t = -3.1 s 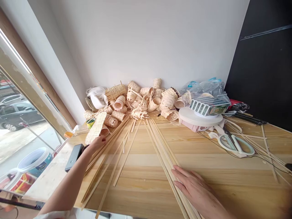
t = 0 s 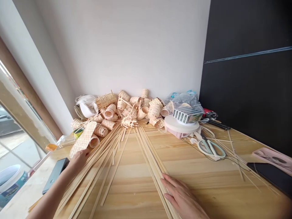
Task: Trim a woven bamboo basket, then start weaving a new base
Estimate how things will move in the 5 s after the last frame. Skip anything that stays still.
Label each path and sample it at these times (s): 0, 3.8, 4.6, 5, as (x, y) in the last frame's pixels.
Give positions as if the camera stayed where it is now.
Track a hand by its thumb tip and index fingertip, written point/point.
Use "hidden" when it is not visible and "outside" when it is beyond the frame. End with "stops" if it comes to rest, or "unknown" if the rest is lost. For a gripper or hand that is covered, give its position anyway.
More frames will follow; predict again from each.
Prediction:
thin bamboo strip: hidden (156, 153) (179, 160) (187, 167)
left hand: (88, 154)/(87, 158) (147, 142)/(153, 146) (209, 174)/(196, 175) (193, 176)/(185, 188)

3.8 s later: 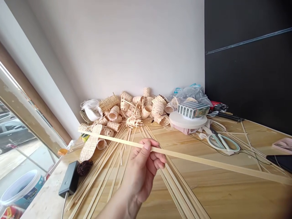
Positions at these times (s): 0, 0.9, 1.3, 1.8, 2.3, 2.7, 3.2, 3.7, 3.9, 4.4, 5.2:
thin bamboo strip: (161, 151) (186, 157) (197, 164) (181, 158) (187, 162) (180, 161) (176, 159) (175, 159) (173, 160) (172, 162) hidden
bunch of flat bamboo strips: (166, 170) (166, 170) (166, 170) (166, 170) (166, 170) (166, 170) (166, 170) (166, 170) (166, 170) (166, 170) (179, 181)
left hand: (150, 141)/(157, 145) (218, 170)/(206, 171) (203, 174)/(197, 186) (169, 136)/(167, 141) (168, 146)/(167, 153) (170, 151)/(165, 141) stops

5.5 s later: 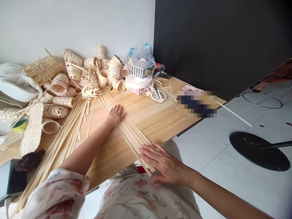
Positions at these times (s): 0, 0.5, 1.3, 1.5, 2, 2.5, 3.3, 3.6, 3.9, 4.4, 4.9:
bunch of flat bamboo strips: (130, 132) (129, 132) (129, 132) (129, 132) (126, 129) (126, 128) (122, 125) stops
left hand: (125, 114)/(121, 107) (124, 114)/(121, 107) (124, 115)/(122, 107) (124, 115)/(122, 107) (124, 115)/(122, 107) (124, 116)/(122, 108) (125, 116)/(122, 108) (121, 114)/(119, 106) (116, 113)/(113, 106) (116, 113)/(113, 107) (70, 131)/(67, 128)
right hand: (152, 186)/(139, 156) (148, 178)/(135, 158) (145, 157)/(136, 140) (144, 157)/(136, 140) (136, 155)/(128, 137) (135, 151)/(127, 135) (130, 152)/(122, 137) stops

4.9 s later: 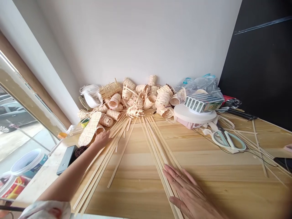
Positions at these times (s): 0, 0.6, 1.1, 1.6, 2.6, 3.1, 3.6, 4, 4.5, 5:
thin bamboo strip: hidden hidden (91, 143) (94, 115) (155, 153) (164, 158) (195, 162) (186, 158) (183, 157) (183, 160)
left hand: (112, 138)/(111, 135) (100, 143)/(101, 143) (100, 138)/(96, 142) (96, 122)/(93, 124) (131, 128)/(131, 131) (145, 130)/(143, 133) (167, 145)/(165, 136) (171, 148)/(166, 135) stops
right hand: (170, 197)/(164, 171) (172, 198)/(165, 172) (181, 200)/(170, 178) (174, 184)/(165, 164) unknown

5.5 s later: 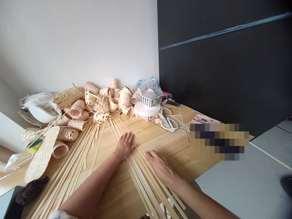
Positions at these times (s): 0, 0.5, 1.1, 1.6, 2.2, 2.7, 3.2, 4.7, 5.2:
right hand: (150, 157)/(148, 160) (141, 176)/(137, 159) (141, 176)/(137, 158) (141, 173)/(138, 156) (162, 157)/(158, 147) (163, 156)/(159, 147) (163, 156)/(159, 146) (165, 155)/(159, 146) (164, 157)/(159, 148)

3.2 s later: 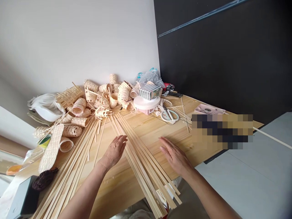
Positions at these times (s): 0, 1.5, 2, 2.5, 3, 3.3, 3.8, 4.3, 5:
thin bamboo strip: (99, 145) (99, 145) (99, 145) (99, 145) (83, 168) (25, 190) (130, 122) (152, 140) (146, 141)
left hand: (125, 143)/(129, 137) (136, 143)/(140, 140) (118, 155)/(120, 148) (87, 181)/(93, 174) (81, 179)/(84, 179) (11, 218)/(19, 215) (158, 187)/(162, 189) (131, 137)/(131, 130) (137, 136)/(135, 127)
right hand: (160, 147)/(158, 138) (162, 146)/(157, 138) (162, 148)/(158, 140) (161, 149)/(158, 142) (160, 149)/(157, 142) (160, 148)/(157, 142) (134, 154)/(129, 133) (166, 155)/(156, 147) (151, 147)/(145, 144)

